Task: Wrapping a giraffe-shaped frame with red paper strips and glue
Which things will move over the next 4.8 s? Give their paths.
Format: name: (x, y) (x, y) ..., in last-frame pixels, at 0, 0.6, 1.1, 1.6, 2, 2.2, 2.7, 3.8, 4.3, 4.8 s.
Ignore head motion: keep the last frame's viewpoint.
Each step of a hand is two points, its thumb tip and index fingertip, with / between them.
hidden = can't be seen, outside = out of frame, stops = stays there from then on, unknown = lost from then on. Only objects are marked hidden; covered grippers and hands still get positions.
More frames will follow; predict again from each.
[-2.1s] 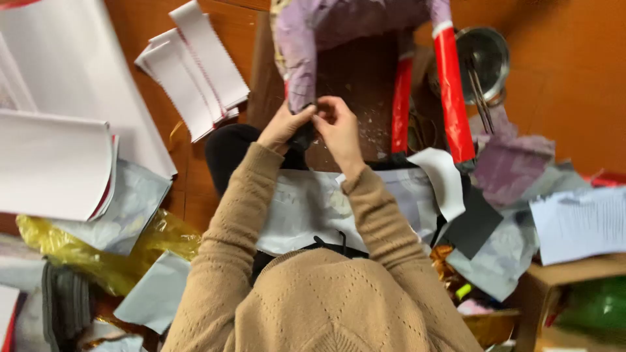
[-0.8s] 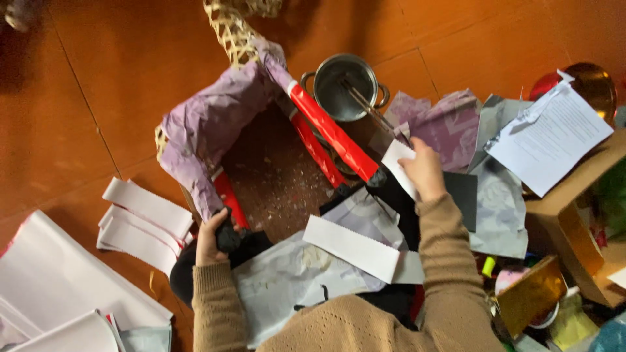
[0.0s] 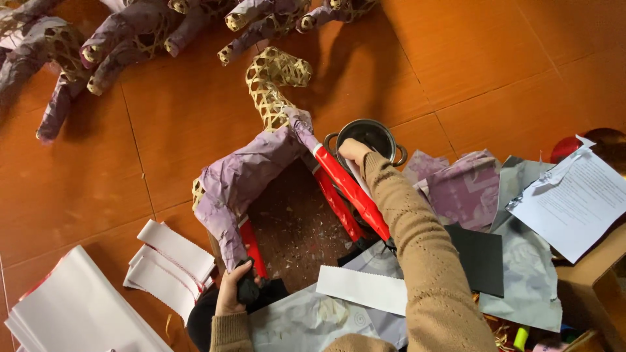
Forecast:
long red and white paper strip: (358, 176) (368, 234) (306, 274) (300, 266) (318, 264) (320, 250) (319, 253) (254, 273) (215, 277) (203, 275)
left hand: (251, 262)/(249, 250) (251, 256)/(247, 256) (246, 254)/(244, 248) (236, 276)/(239, 280) (232, 279)/(236, 281) (234, 278)/(236, 281) (238, 286)/(240, 274) (262, 278)/(246, 264) (217, 304)/(225, 309) (203, 275)/(196, 278)
right hand: (338, 151)/(339, 156) (362, 219)/(341, 201) (242, 292)/(224, 285) (247, 298)/(224, 288) (274, 275)/(278, 277) (271, 266)/(289, 280) (269, 264)/(283, 281) (242, 267)/(246, 265) (231, 272)/(237, 265) (231, 280)/(246, 238)

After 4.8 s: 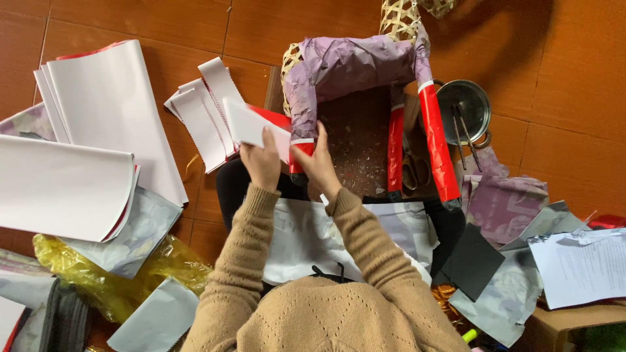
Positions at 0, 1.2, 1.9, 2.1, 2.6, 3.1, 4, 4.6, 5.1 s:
woven giraffe frame with purple and red paper: (354, 65) (350, 65) (343, 64) (340, 67) (344, 68) (347, 67) (345, 71) (346, 69) (345, 65)
long red and white paper strip: (266, 129) (305, 150) (310, 122) (344, 132) (336, 137) (325, 138) (303, 157) (289, 131) (318, 111)
left hand: (270, 127)/(259, 127) (325, 159)/(304, 133) (337, 113)/(351, 100) (358, 151)/(354, 115) (319, 144)/(306, 132) (320, 148)/(307, 141) (301, 147)/(283, 127) (294, 64)/(270, 50) (303, 119)/(302, 117)
right hand: (290, 148)/(319, 120) (287, 139)/(290, 140) (302, 152)/(325, 121) (321, 138)/(334, 134) (368, 154)/(366, 139) (298, 174)/(312, 165) (289, 124)/(288, 131) (289, 144)/(303, 109) (318, 108)/(324, 105)

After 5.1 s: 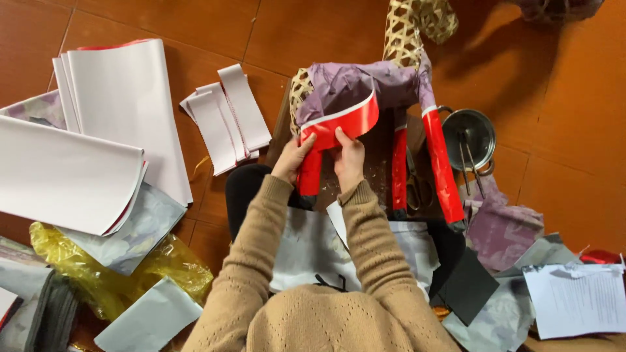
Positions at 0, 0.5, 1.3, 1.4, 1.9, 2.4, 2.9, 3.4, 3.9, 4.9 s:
woven giraffe frame with purple and red paper: (362, 86) (362, 89) (362, 91) (360, 89) (362, 85) (361, 90) (363, 94) (361, 96) (359, 96) outside
long red and white paper strip: (333, 127) (325, 138) (313, 181) (314, 176) (312, 153) (310, 156) (311, 152) (311, 155) (314, 157) (339, 156)
left hand: (318, 134)/(316, 132) (327, 141)/(327, 144) (325, 151)/(307, 132) (327, 152)/(309, 132) (318, 147)/(287, 125) (303, 111)/(286, 88) (295, 102)/(276, 90) (296, 103)/(281, 85) (297, 110)/(297, 91) (281, 184)/(268, 152)
right hand: (333, 124)/(339, 122) (314, 175)/(329, 165) (302, 125)/(326, 123) (300, 117)/(319, 128) (304, 110)/(304, 113) (313, 114)/(309, 116) (309, 118)/(306, 124) (313, 119)/(310, 122) (316, 128)/(316, 125) (354, 200)/(318, 165)

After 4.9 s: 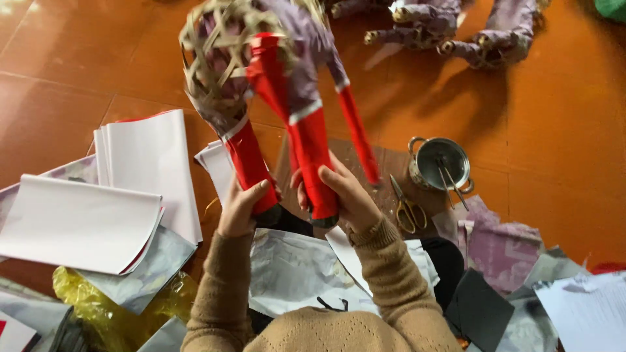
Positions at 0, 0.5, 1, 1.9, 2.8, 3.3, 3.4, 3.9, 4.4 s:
woven giraffe frame with purple and red paper: (264, 64) (249, 91) (258, 93) (254, 95) (258, 123) stops
long red and white paper strip: (303, 132) (283, 141) (292, 152) (296, 150) stops
red and white paper strip: (345, 256) (345, 256) (345, 256) (345, 256) (364, 272) (348, 266) (348, 262) (342, 274) (346, 257)
left hand: (272, 182)/(262, 162) (253, 180)/(236, 169) (255, 184)/(224, 157) (261, 192)/(226, 161) (193, 204)/(194, 192) (343, 241)/(362, 220) (330, 231)/(348, 219) (313, 204)/(314, 202) (372, 263)/(386, 255)
right hand: (320, 165)/(296, 155) (283, 180)/(284, 157) (295, 191)/(292, 169) (302, 201)/(304, 168) (363, 245)/(369, 227) (355, 240)/(358, 225) (373, 256)/(372, 241) (387, 289)/(385, 286) (383, 275)/(385, 284)

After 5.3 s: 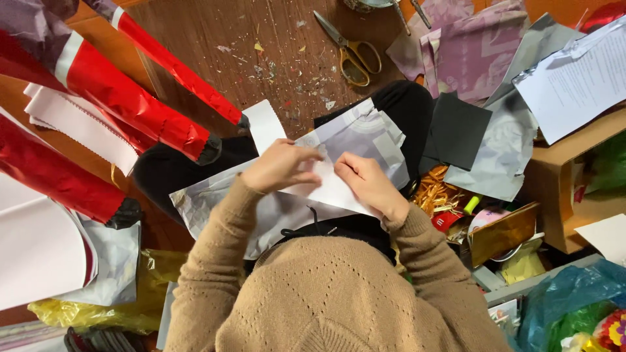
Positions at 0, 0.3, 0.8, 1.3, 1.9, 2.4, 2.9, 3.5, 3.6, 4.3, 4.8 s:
red and white paper strip: (318, 181) (292, 155) (299, 155) (278, 145) (283, 53) (263, 52) (266, 59) (268, 61) (270, 62) (266, 71) (267, 65)
short red and white paper strip: hidden (381, 160) (330, 139) (283, 119) outside outside stops
thin glue stick: outside outside outside outside outside outside (313, 49) (263, 25) (272, 57) outside outside
left hand: (322, 180)/(322, 165) (286, 149)/(288, 149) (280, 105)/(309, 125) (278, 110)/(267, 81) (275, 110)/(264, 90) (264, 99)/(257, 89) (267, 97)/(263, 92) (276, 113)/(273, 106) (276, 113)/(272, 107) (273, 108)/(265, 103) (278, 115)/(269, 104)
right hand: (335, 164)/(334, 174) (383, 129)/(389, 136) (238, 279)/(244, 252) (279, 142)/(296, 146) outside (387, 6)/(385, 4) (336, 74)/(332, 63) (291, 64)/(282, 44) (298, 82)/(289, 68) (404, 0)/(400, 2) (379, 29)/(379, 10)

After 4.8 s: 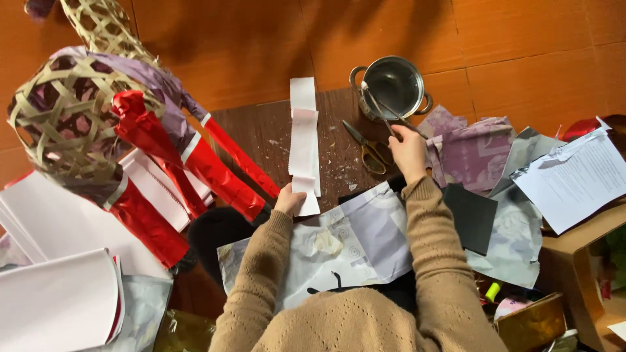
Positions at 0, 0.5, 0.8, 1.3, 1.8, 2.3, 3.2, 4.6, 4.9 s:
red and white paper strip: (303, 156) (306, 160) (306, 160) (297, 151) (303, 159) (319, 177) (243, 282) (128, 183) (124, 177)
thin glue stick: (379, 112) (324, 123) (323, 170) (320, 219) (398, 129) stops
left hand: (308, 195)/(301, 186) (310, 204)/(303, 192) (308, 187)/(308, 182) (291, 172)/(294, 173) (300, 170)/(303, 166) (324, 188)/(323, 167) (191, 302)/(188, 295) (104, 186)/(100, 185) (121, 181)/(119, 180)
right hand: (393, 137)/(393, 125) (338, 145)/(335, 136) (345, 189)/(340, 182) (342, 247)/(331, 238) (411, 157)/(408, 148) (340, 209)/(338, 201) (292, 271)/(293, 268) (155, 172)/(165, 176) (136, 183)/(143, 181)

